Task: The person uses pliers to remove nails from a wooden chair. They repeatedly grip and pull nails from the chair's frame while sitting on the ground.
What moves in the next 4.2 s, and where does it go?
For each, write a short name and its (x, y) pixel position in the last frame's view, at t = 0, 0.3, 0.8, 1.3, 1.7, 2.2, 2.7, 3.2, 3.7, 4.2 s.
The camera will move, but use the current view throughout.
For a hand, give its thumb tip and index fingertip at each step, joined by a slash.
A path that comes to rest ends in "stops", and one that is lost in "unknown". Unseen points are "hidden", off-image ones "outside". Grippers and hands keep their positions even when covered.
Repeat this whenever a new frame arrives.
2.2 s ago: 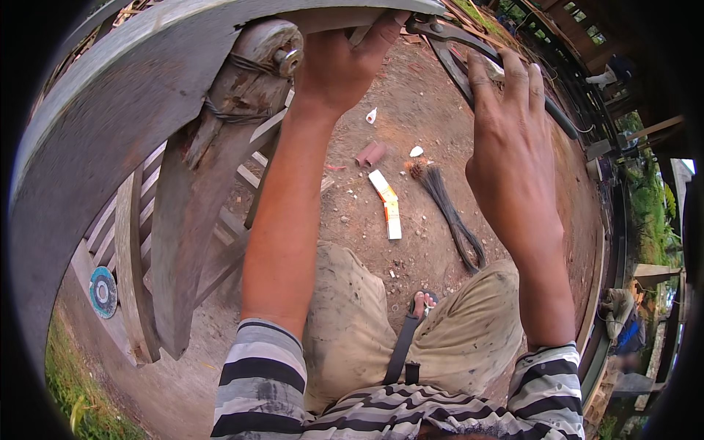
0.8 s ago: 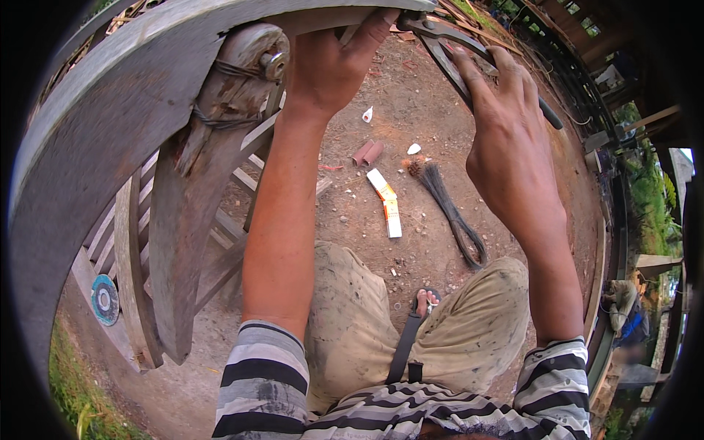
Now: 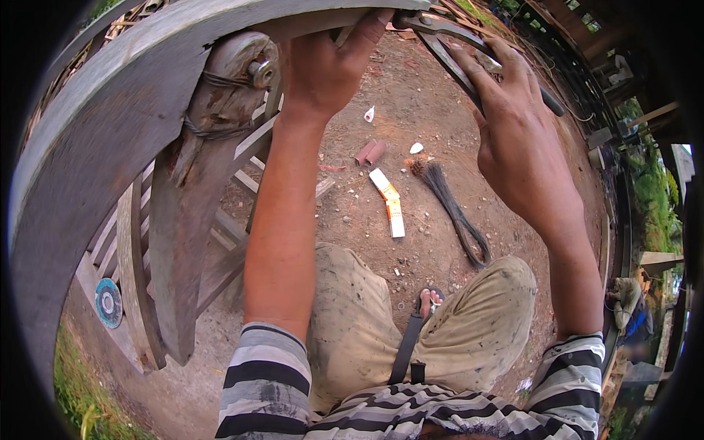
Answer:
metal pincer pliers with black grips: (462, 49) (465, 51) (461, 50) (480, 70) (461, 105) (438, 169) (388, 172) (359, 150) (372, 112) (438, 150)
left hand: (382, 10)/outside (384, 11)/outside (378, 13)/outside (376, 12)/outside (379, 25)/(380, 3) (330, 13)/outside (281, 17)/(261, 11) (342, 102)/(313, 111) (252, 178)/(231, 99) (207, 208)/(248, 86)
right hand: (495, 105)/(463, 46) (505, 109)/(472, 48) (488, 101)/(460, 43) (485, 115)/(471, 70) (474, 159)/(447, 112) (442, 211)/(422, 178) (391, 198)/(368, 175) (367, 178)/(350, 151) (426, 175)/(384, 121) (496, 243)/(437, 151)

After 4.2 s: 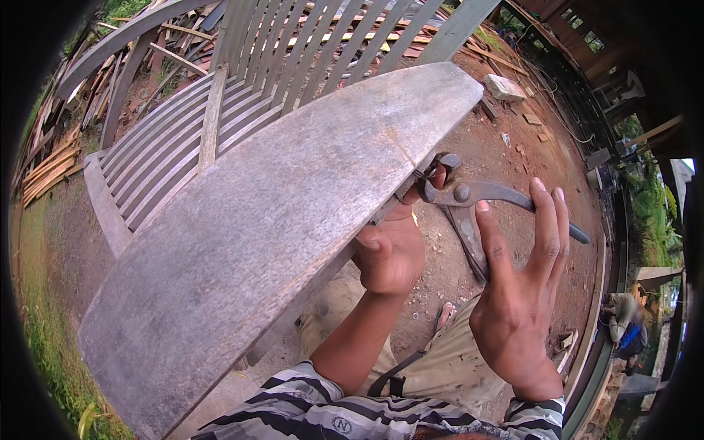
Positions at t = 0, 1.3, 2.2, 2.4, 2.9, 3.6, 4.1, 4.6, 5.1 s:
metal pincer pliers with black grips: (484, 205) (500, 205) (496, 211) (497, 213) (497, 214) (498, 214) (500, 215) stops
left hand: (348, 239)/(356, 138) (379, 229)/(406, 164) (368, 238)/(416, 168) (373, 240)/(417, 174) (368, 242)/(415, 189) (374, 241)/(418, 204) (377, 250)/(422, 208) (379, 244)/(414, 194) (386, 244)/(417, 196)
right hand: (514, 265)/(486, 208) (529, 261)/(506, 195) (513, 257)/(498, 198) (515, 256)/(502, 197) (516, 265)/(501, 199) (518, 263)/(501, 197) (522, 265)/(506, 195) (527, 270)/(510, 190) (525, 264)/(511, 193)

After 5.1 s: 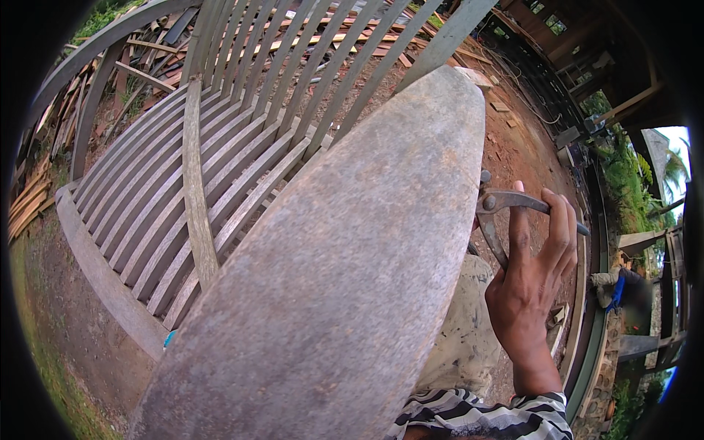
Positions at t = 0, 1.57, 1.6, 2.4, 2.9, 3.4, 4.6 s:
metal pincer pliers with black grips: (504, 209) (391, 225) (393, 220) (420, 225) (414, 199) (436, 171) (468, 129)
left hand: (397, 253)/(423, 202) (285, 249)/(327, 154) (283, 248)/(324, 154) (392, 250)/(387, 243) (350, 231)/(302, 220) (381, 224)/(319, 204) (390, 233)/(334, 218)
right hand: (527, 253)/(512, 190) (385, 228)/(381, 216) (387, 224)/(383, 211) (410, 244)/(396, 240) (415, 237)/(400, 210) (455, 191)/(473, 152) (465, 97)/(510, 92)

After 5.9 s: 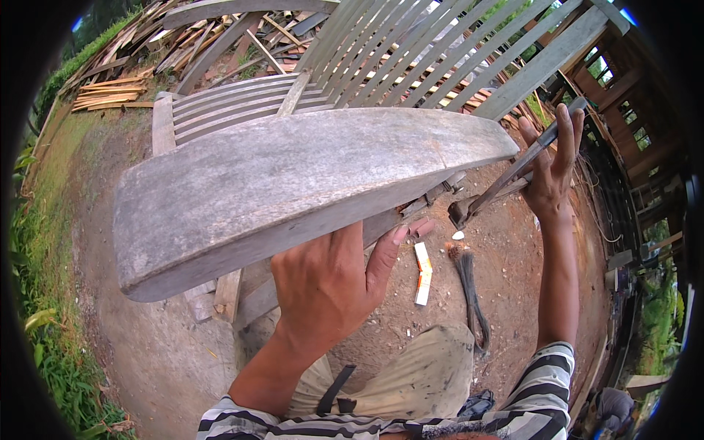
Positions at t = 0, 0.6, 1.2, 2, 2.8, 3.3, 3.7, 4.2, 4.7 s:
metal pincer pliers with black grips: (506, 181) (516, 175) (514, 171) (513, 166) (482, 217) (408, 209) (413, 224) (435, 226) (462, 234)
left hand: (395, 232)/(361, 193) (400, 229)/(363, 196) (399, 228)/(363, 195) (397, 231)/(363, 190) (387, 228)/(354, 192) (329, 199)/(295, 170) (297, 195)/(265, 155) unknown
right hand: (522, 140)/(517, 122) (523, 133)/(547, 108) (517, 131)/(547, 106) (539, 128)/(550, 135) (525, 169)/(525, 156) (399, 264)/(386, 259) (405, 268)/(403, 249) (422, 271)/(423, 242) (443, 271)/(465, 254)

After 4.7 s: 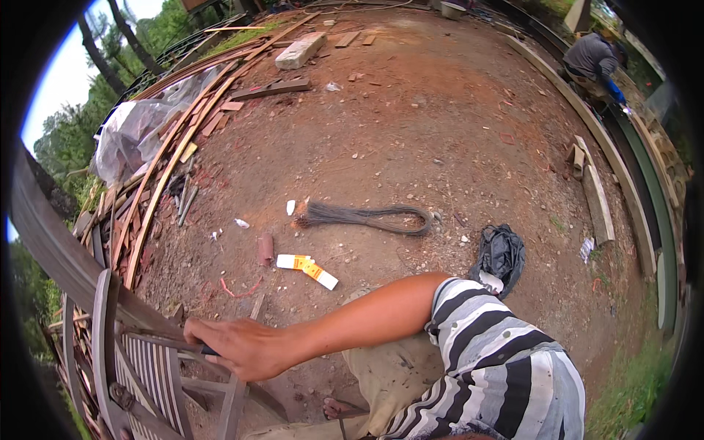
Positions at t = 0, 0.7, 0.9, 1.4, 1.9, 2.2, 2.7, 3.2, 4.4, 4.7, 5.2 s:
metal pincer pliers with black grips: (176, 344) (136, 301) (136, 307) (122, 297) (119, 299) (116, 300) (114, 305) (113, 307) (105, 304) stops
left hand: (126, 435)/(100, 425) (136, 436)/(100, 413) (148, 435)/(117, 423) (180, 405)/(156, 407) (170, 424)/(140, 422) outside/(103, 418) (133, 438)/(98, 411) (136, 439)/(99, 410) (138, 383)/(104, 370) stops
right hand: (212, 362)/(198, 341) (160, 265)/(118, 291) (150, 256)/(115, 296) (132, 245)/(98, 294) (123, 241)/(92, 301) (116, 244)/(91, 291) (115, 243)/(90, 301) (115, 247)/(88, 304) (107, 262)/(84, 305) (106, 264)/(86, 311) (106, 257)/(82, 310)

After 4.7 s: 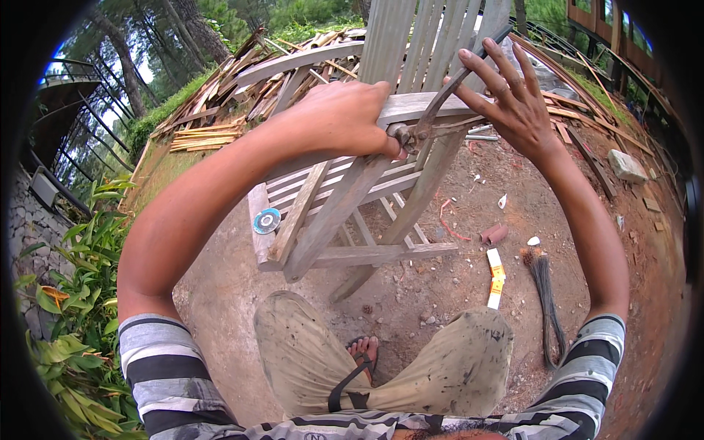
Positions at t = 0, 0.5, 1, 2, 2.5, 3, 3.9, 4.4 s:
metal pincer pliers with black grips: (449, 103) (450, 102) (453, 101) (450, 106) (451, 105) (460, 132) (446, 157) (433, 182)
left hand: (398, 155)/(372, 108) (404, 157)/(372, 105) (414, 167)/(367, 109) (420, 161)/(369, 105) (414, 163)/(366, 109) (408, 167)/(367, 108) (404, 164)/(367, 109) (399, 166)/(373, 105)
right hand: (481, 96)/(448, 83) (485, 94)/(447, 78) (493, 80)/(470, 77) (480, 90)/(462, 66) (484, 88)/(470, 61) (508, 112)/(489, 84) (460, 154)/(474, 129) (441, 182)/(451, 173)

